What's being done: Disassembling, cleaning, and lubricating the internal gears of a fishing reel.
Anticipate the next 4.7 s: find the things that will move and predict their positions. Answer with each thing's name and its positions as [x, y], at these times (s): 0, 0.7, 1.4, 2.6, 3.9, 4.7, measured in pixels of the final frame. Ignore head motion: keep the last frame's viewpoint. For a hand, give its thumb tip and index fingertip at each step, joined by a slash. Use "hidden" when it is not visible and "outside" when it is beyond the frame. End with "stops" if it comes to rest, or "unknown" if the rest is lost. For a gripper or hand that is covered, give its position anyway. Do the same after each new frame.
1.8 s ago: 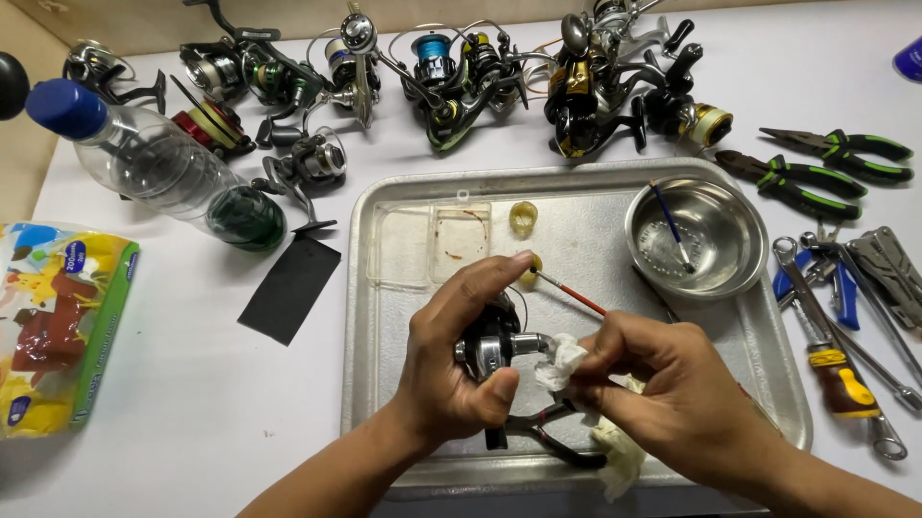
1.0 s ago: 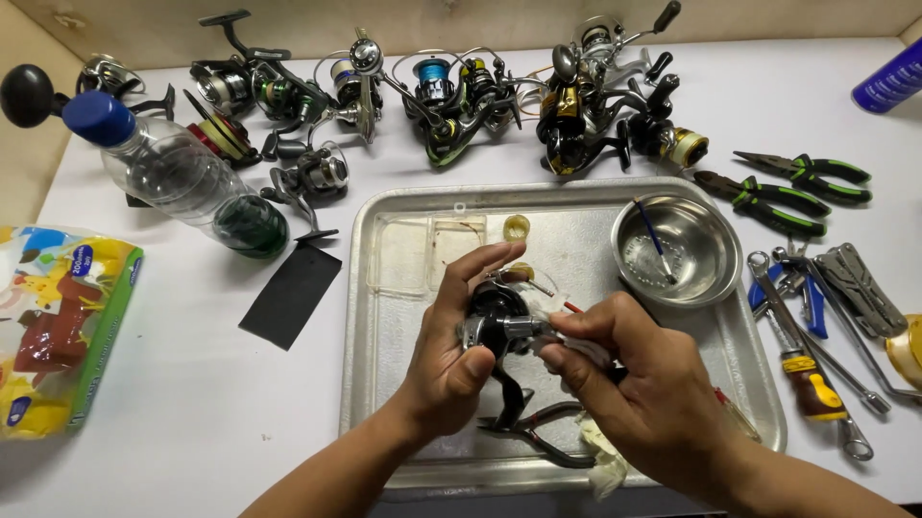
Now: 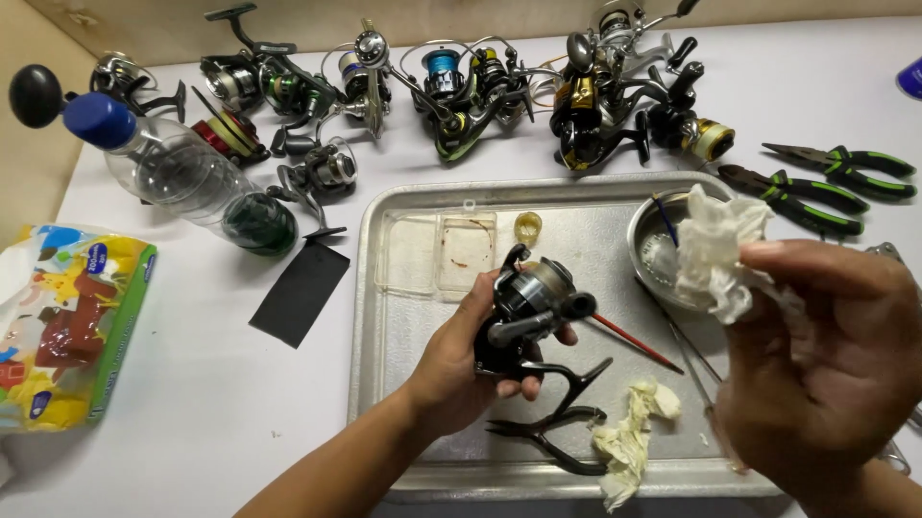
black and silver spinning reel: [524, 314] [486, 305] [500, 304] [480, 291] [480, 305] [552, 345]
crumpled white tissue: [719, 250] [512, 342] [504, 322] [511, 326] [535, 301] [560, 352]
left hand: [485, 273]/[541, 274] [466, 299]/[462, 270] [476, 306]/[467, 266] [461, 299]/[442, 271] [455, 317]/[442, 263] [539, 336]/[550, 279]
right hand: [742, 286]/[779, 258] [520, 340]/[523, 320] [533, 346]/[535, 345] [513, 350]/[509, 340] [546, 324]/[537, 313] [573, 354]/[578, 347]

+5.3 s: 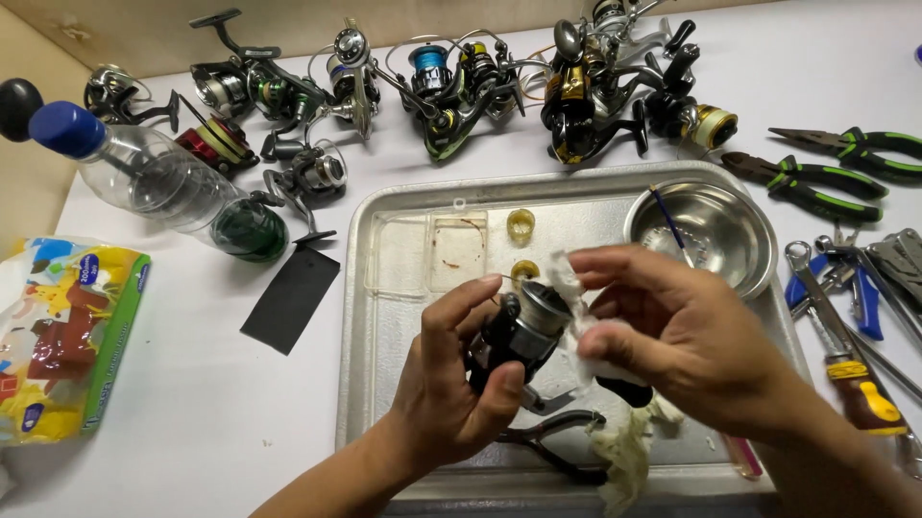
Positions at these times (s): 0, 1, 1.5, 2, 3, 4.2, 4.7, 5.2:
black and silver spinning reel: [513, 338] [528, 324] [513, 322] [516, 334] [493, 316] [528, 338] [520, 347] [534, 297]
crumpled white tissue: [575, 317] [635, 342] [623, 291] [521, 306] [514, 306] [511, 287] [505, 302] [515, 354]
left hand: [518, 366]/[498, 292] [429, 282]/[553, 287] [459, 303]/[502, 271] [479, 332]/[488, 320] [447, 299]/[503, 283] [491, 341]/[552, 306] [482, 339]/[540, 314] [481, 327]/[541, 318]
right hand: [583, 349]/[567, 269] [582, 360]/[602, 326] [605, 331]/[640, 286] [541, 325]/[532, 313] [541, 319]/[528, 313] [546, 318]/[558, 328] [529, 324]/[538, 336] [541, 384]/[556, 381]

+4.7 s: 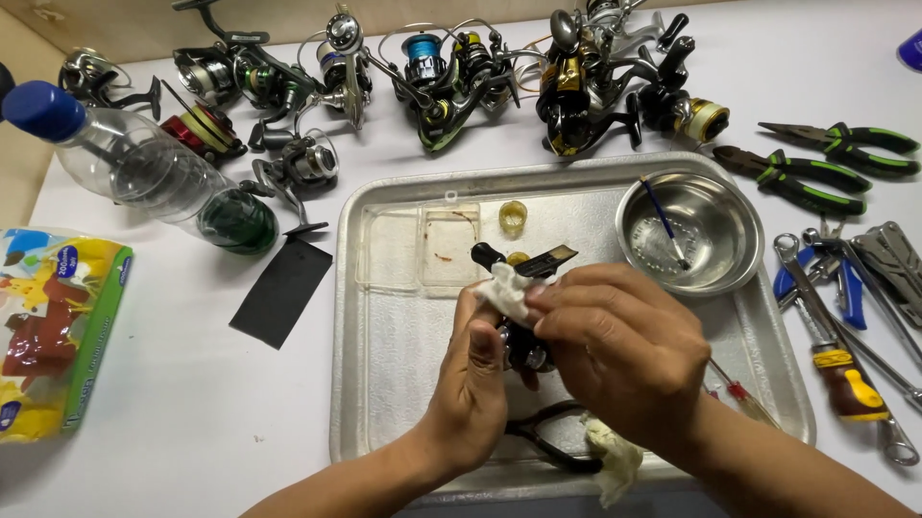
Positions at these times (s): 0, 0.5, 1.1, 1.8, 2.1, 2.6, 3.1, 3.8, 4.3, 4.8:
black and silver spinning reel: [521, 340] [534, 289] [507, 314] [505, 295] [491, 306] [494, 308] [500, 320] [517, 318] [502, 340] [513, 349]
crumpled white tissue: [507, 294] [518, 345] [553, 304] [464, 337] [526, 305] [541, 289] [596, 270] [586, 267] [529, 325] [533, 329]
left hand: [484, 331]/[540, 306] [483, 319]/[540, 310] [469, 309]/[504, 292] [454, 311]/[489, 294] [477, 307]/[493, 278] [476, 311]/[474, 304] [476, 331]/[465, 319] [504, 343]/[488, 320] [516, 367]/[503, 316] [507, 362]/[507, 333]
right hand: [531, 316]/[540, 328] [546, 375]/[559, 372] [557, 297]/[561, 286] [502, 381]/[478, 356] [538, 320]/[534, 320] [543, 302]/[549, 300] [613, 285]/[608, 242] [611, 277]/[603, 262] [541, 334]/[538, 333] [554, 314]/[560, 322]

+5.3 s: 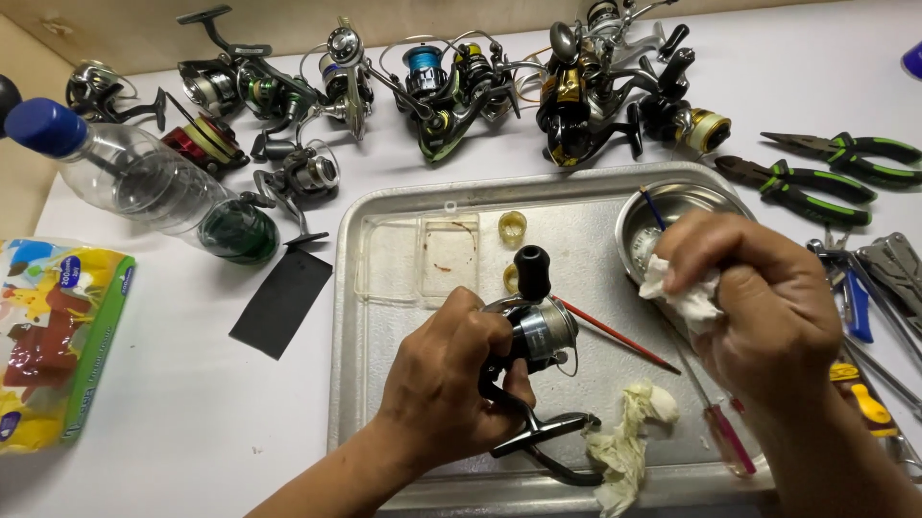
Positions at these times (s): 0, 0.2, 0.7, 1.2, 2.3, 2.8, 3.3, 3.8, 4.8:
black and silver spinning reel: [519, 338] [518, 350] [505, 364] [516, 348] [489, 306] [488, 303] [486, 314] [504, 365] [533, 405]
crumpled white tissue: [683, 294] [653, 271] [525, 339] [710, 283] [517, 325] [526, 327] [500, 396] [568, 347] [573, 336]
left hand: [515, 367]/[495, 346] [516, 374]/[494, 349] [519, 378]/[503, 341] [510, 378]/[477, 352] [467, 306]/[473, 293] [480, 320]/[468, 300] [466, 331]/[458, 291] [488, 342]/[502, 291] [527, 389]/[543, 347]
right hand: [709, 290]/[686, 296] [679, 292]/[664, 266] [540, 359]/[506, 332] [776, 277]/[683, 308] [525, 349]/[526, 337] [536, 337]/[553, 338] [503, 411]/[506, 413] [570, 368]/[562, 323] [567, 345]/[546, 303]

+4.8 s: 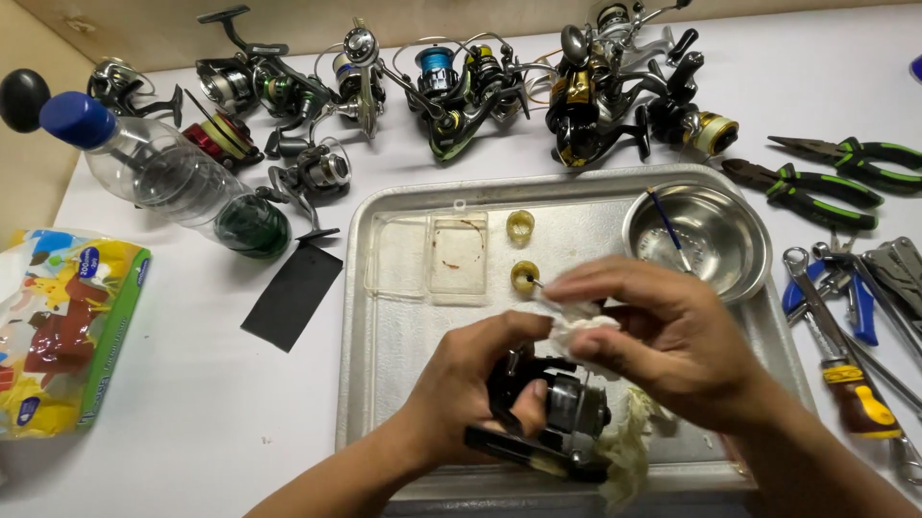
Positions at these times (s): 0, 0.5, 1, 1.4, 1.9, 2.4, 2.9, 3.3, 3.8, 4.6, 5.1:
black and silver spinning reel: [540, 400] [544, 407] [512, 370] [466, 296] [483, 297] [479, 297] [533, 293] [545, 301] [535, 286] [570, 267] [573, 287]
crumpled white tissue: [581, 332] [606, 311] [577, 368] [558, 405] [555, 405] [550, 406] [544, 407] [544, 407] [544, 407] [544, 407] [529, 350]
left hand: [534, 384]/[550, 343] [541, 390]/[567, 345] [498, 349]/[516, 302] [441, 285]/[411, 250] [496, 340]/[448, 291] [507, 326]/[434, 301] [518, 382]/[466, 305] [468, 289]/[465, 258] [553, 390]/[540, 369] [492, 488]/[473, 377] [532, 409]/[542, 414]
right hand: [574, 342]/[553, 300] [612, 302]/[579, 312] [632, 292]/[634, 337] [576, 426]/[560, 398] [545, 447]/[502, 334] [541, 419]/[557, 349] [600, 343]/[570, 357] [629, 332]/[610, 361] [642, 305]/[628, 333] [699, 281]/[692, 313] [714, 278]/[716, 319]

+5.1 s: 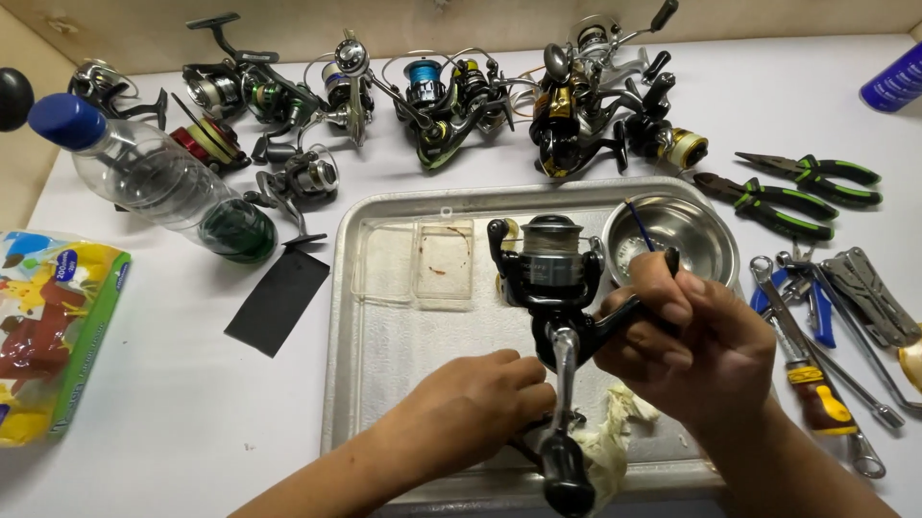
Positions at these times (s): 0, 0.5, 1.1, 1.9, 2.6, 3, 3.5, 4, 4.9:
black and silver spinning reel: [553, 291] [521, 290] [529, 278] [523, 274] [515, 282] [510, 305] [505, 291] [510, 305] [506, 272]
crumpled white tissue: [510, 349] [499, 303] [509, 326] [498, 331] [505, 336] [462, 279] [503, 325] [483, 320] [463, 300]
left hand: [515, 412]/[524, 415] [490, 334]/[485, 334] [515, 351]/[504, 350] [477, 341]/[487, 344] [499, 317]/[478, 300] [444, 300]/[448, 279] [490, 405]/[514, 352] [497, 351]/[482, 341] [461, 319]/[459, 299]
right hand: [683, 282]/[684, 320] [638, 284]/[634, 330] [631, 289]/[622, 323] [607, 319]/[592, 341] [609, 318]/[594, 346] [600, 303]/[592, 335] [587, 314]/[578, 349] [581, 319]/[570, 351] [609, 306]/[587, 299]

